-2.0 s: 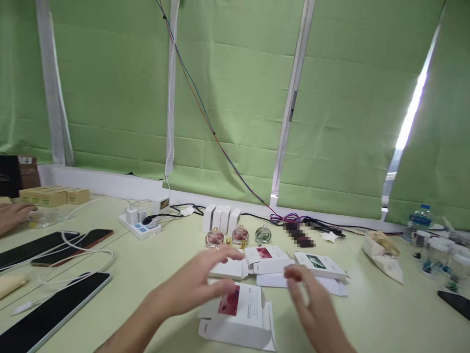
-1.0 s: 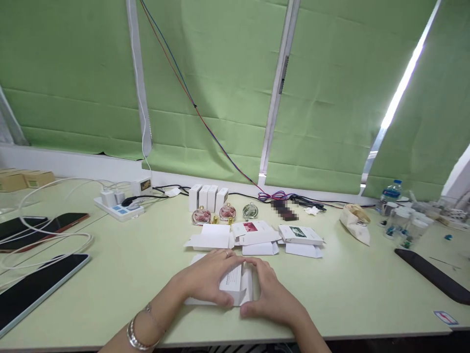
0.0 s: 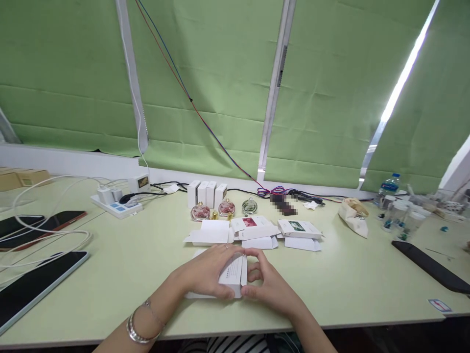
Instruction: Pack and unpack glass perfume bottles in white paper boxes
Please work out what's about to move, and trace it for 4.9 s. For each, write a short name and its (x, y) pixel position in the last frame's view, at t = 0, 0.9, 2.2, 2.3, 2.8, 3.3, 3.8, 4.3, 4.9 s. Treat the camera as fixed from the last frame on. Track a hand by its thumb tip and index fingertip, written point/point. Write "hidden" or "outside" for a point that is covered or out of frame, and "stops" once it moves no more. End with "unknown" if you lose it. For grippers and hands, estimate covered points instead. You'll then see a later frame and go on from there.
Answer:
white perfume box with red flower picture: (222, 276) (221, 275) (221, 275) (221, 275) (221, 274) (220, 274) (218, 275) (251, 267) (267, 268)
left hand: (233, 298)/(250, 254) (232, 300)/(246, 253) (231, 300)/(248, 255) (232, 299)/(247, 255) (230, 299)/(244, 253) (229, 297)/(243, 253) (235, 301)/(247, 255) (208, 232)/(205, 226) (204, 240)/(195, 230)
right hand: (241, 295)/(245, 255) (239, 297)/(247, 256) (241, 297)/(248, 259) (240, 296)/(249, 261) (241, 295)/(242, 282) (243, 286)/(244, 274) (239, 304)/(242, 275) (279, 286)/(269, 265) (245, 283)/(236, 275)

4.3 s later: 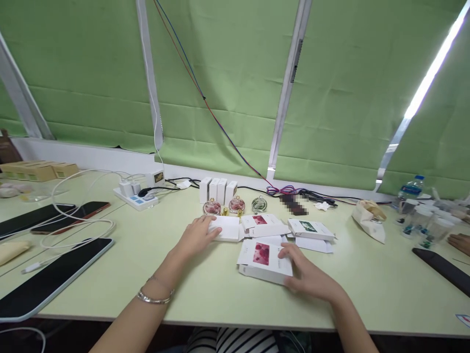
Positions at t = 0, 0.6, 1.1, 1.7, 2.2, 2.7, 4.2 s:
white perfume box with red flower picture: (265, 261) (286, 262) stops
plain white cardboard box insert: (225, 229) (226, 232) (222, 243) (221, 263) (222, 260) (223, 262) (230, 255)
left hand: (220, 225)/(218, 219) (217, 233)/(208, 223) (218, 227)/(212, 223) (229, 239)/(234, 239) (230, 237)/(236, 235) (234, 240)/(239, 246) (240, 271)/(255, 237)
right hand: (290, 282)/(280, 261) (257, 277)/(248, 268) (250, 283)/(236, 269) (247, 283)/(238, 279) (248, 281)/(243, 261) (249, 275)/(243, 271) (255, 270)/(249, 263)

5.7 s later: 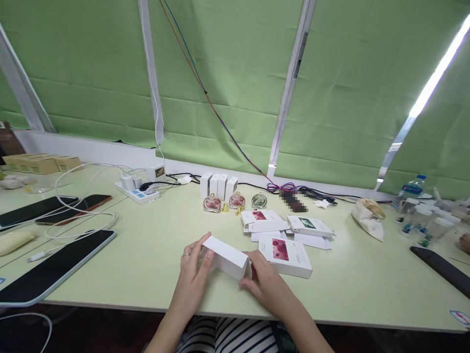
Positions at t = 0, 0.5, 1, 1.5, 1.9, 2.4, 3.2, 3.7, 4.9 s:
plain white cardboard box insert: (225, 258) (228, 257) (230, 260) (225, 265) (224, 266) (224, 269) (218, 278) stops
left hand: (209, 250)/(208, 236) (207, 249)/(203, 237) (206, 250)/(208, 243) (198, 249)/(203, 247) (202, 250)/(205, 243) (205, 255)/(213, 253) (206, 280)/(210, 258) (202, 299)/(205, 288) (231, 318)/(245, 262)
right hand: (245, 282)/(239, 260) (250, 272)/(241, 256) (253, 267)/(247, 245) (244, 276)/(240, 251) (246, 284)/(237, 258) (243, 282)/(238, 259) (247, 288)/(238, 270) (236, 316)/(237, 266) (285, 285)/(279, 244)

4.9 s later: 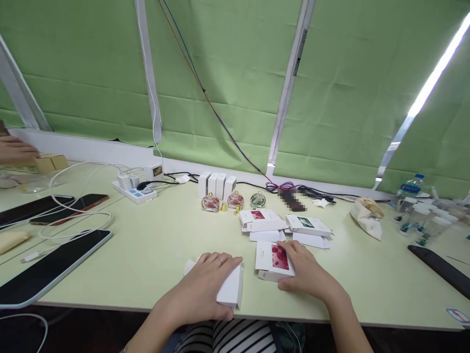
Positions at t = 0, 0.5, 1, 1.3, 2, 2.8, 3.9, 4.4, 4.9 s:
white perfume box with red flower picture: (280, 262) (272, 269) (267, 268) (277, 264) (281, 271) (271, 273) (264, 278) stops
plain white cardboard box insert: (217, 282) (211, 281) (211, 281) (211, 281) (211, 281) (219, 284) (258, 252) (260, 256) (270, 261)
left hand: (229, 319)/(243, 262) (246, 291)/(252, 264) (275, 286)/(266, 238) (283, 283)/(279, 237) (287, 294)/(256, 228) (195, 312)/(223, 256) (228, 264)/(255, 240) (248, 261)/(268, 238) (261, 260)/(273, 236)
right hand: (283, 285)/(278, 243) (273, 298)/(266, 245) (267, 307)/(260, 235) (309, 285)/(293, 229) (285, 299)/(271, 233) (272, 291)/(267, 235) (257, 294)/(262, 231) stops

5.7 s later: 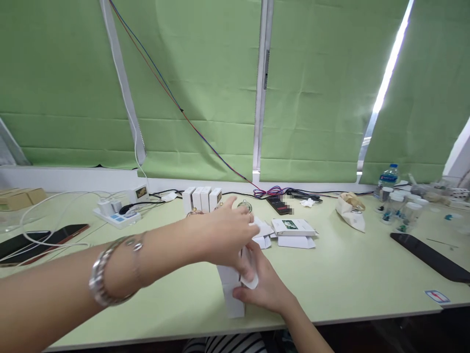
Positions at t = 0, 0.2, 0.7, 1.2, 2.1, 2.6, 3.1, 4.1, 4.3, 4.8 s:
white perfume box with red flower picture: (236, 287) (240, 274) (236, 280) (231, 289) (242, 269) (254, 246) (253, 245) (249, 251) stops
plain white cardboard box insert: (232, 271) (237, 260) (230, 275) (223, 282) (236, 261) (254, 233) (253, 233) (249, 236) stops
round pink glass perfume bottle: (195, 219) (195, 219) (195, 219) (195, 219) (195, 219) (195, 219) (195, 219) (219, 286) stops
small gold bottle cap: (207, 221) (207, 221) (207, 221) (207, 221) (207, 221) (207, 221) (207, 221) (207, 221) (204, 222) (207, 239)
left hand: (266, 268)/(259, 243) (232, 241)/(231, 197) (223, 285)/(219, 242) (232, 331)/(216, 287) (244, 283)/(231, 262) (242, 289)/(226, 257) (193, 219)/(185, 204) (205, 260)/(211, 257) (201, 229)/(206, 222) (207, 239)/(209, 240)
right hand: (235, 294)/(244, 239) (235, 289)/(249, 235) (231, 308)/(233, 262) (229, 321)/(232, 269) (239, 276)/(246, 239) (255, 252)/(277, 227) (253, 251)/(277, 229) (223, 296)/(220, 282) stops

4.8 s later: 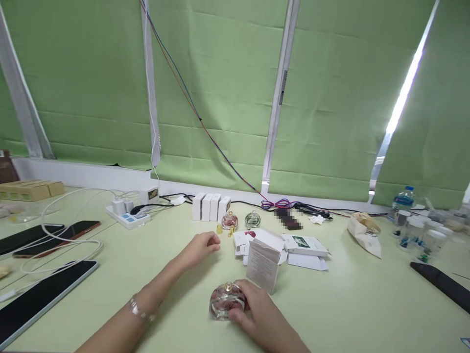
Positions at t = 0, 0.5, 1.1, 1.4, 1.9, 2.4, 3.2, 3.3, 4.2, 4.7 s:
small gold bottle cap: (219, 246) (230, 283) (230, 279) (228, 282) hidden hidden hidden hidden (231, 282) (231, 283)
left hand: (217, 247)/(218, 248) (230, 281)/(236, 284) (232, 282)/(231, 267) (234, 286)/(230, 269) (233, 285)/(232, 280) (234, 286)/(230, 282) (233, 286)/(230, 283) (233, 286)/(231, 279) (234, 284)/(233, 269) (235, 287)/(234, 280)
right hand: (234, 314)/(229, 296) (234, 313)/(228, 292) (237, 307)/(235, 271) (235, 308)/(227, 277) (236, 307)/(224, 280) (235, 306)/(224, 282) (236, 306)/(225, 282) (236, 307)/(226, 280) (238, 306)/(236, 278) (238, 304)/(234, 277)

